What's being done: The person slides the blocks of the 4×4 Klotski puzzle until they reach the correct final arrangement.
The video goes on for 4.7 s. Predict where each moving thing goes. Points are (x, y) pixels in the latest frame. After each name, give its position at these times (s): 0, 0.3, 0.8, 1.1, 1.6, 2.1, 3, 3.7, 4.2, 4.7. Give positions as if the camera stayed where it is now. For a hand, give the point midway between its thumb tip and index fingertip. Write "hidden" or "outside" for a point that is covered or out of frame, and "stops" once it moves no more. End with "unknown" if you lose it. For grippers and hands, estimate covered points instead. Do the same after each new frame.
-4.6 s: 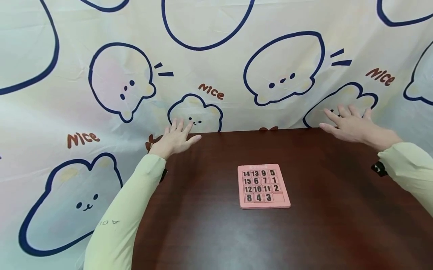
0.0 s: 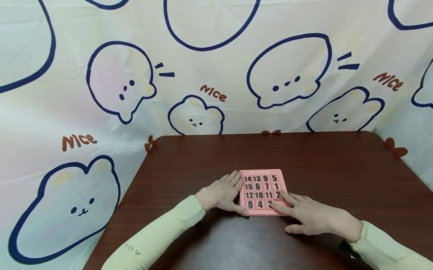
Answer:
pink number 3 tile: (270, 205) (270, 205) (272, 204) (278, 204) (280, 204) (280, 204) (280, 204) hidden hidden hidden
pink number 4 tile: (260, 205) (260, 205) (260, 205) (260, 205) (260, 205) (260, 205) (266, 204) (270, 204) stops
right hand: (273, 218) (274, 218) (276, 217) (280, 216) (283, 215) (264, 213) (268, 216) (264, 214) (254, 216) (255, 217)

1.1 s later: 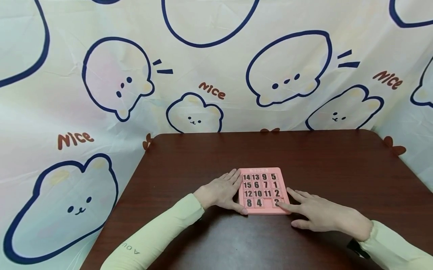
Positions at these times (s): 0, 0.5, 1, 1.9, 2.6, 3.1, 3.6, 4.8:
pink number 4 tile: (259, 202) (259, 202) (259, 202) (265, 203) (269, 203) stops
pink number 8 tile: (249, 202) (249, 202) (249, 202) (249, 202) (249, 202) (249, 203) (252, 203) (259, 204)
right hand: (279, 215) (281, 214) (263, 212) (267, 215) (263, 213) (253, 215) (254, 215) (255, 203)

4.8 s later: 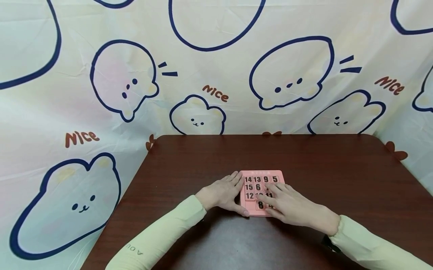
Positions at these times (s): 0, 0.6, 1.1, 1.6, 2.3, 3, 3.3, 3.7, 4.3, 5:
pink number 12 tile: (250, 196) (250, 196) (250, 197) (250, 201) (250, 205) stops
pink number 15 tile: (249, 187) (249, 187) (249, 187) (249, 187) (249, 187) (249, 187) (249, 191) (249, 196) stops
right hand: (256, 204) (253, 205) (251, 205) (250, 208) (251, 204) (249, 191) (249, 195) (250, 202) (249, 188) (248, 184)

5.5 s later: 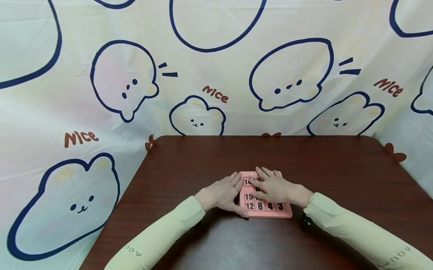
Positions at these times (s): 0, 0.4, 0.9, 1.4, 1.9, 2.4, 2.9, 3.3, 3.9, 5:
pink number 13 tile: (256, 180) (256, 180) (256, 180) (255, 180) (248, 180) stops
pink number 9 tile: (265, 180) (265, 180) (265, 180) (265, 180) (265, 180) (265, 180) (265, 180) (261, 180) (257, 180) (256, 180)
right hand: (246, 187) (247, 194) (258, 188) (255, 187) (249, 188) (256, 186) (265, 188) unknown

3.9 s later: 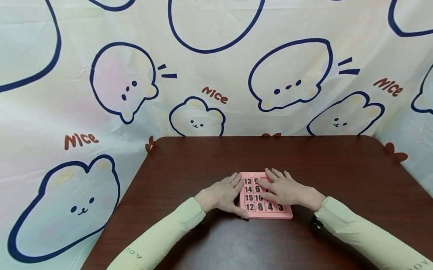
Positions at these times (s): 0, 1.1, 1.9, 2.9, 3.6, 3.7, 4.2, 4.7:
right hand: (256, 188) (266, 188) (267, 194) (270, 192) (272, 195) (273, 197) (277, 205) (276, 206)

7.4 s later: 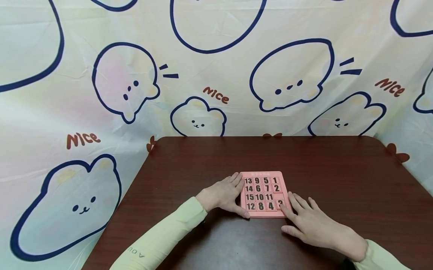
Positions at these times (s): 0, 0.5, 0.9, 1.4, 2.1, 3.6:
right hand: (276, 217) (273, 208) (264, 214) (267, 217) (267, 214) (258, 213)

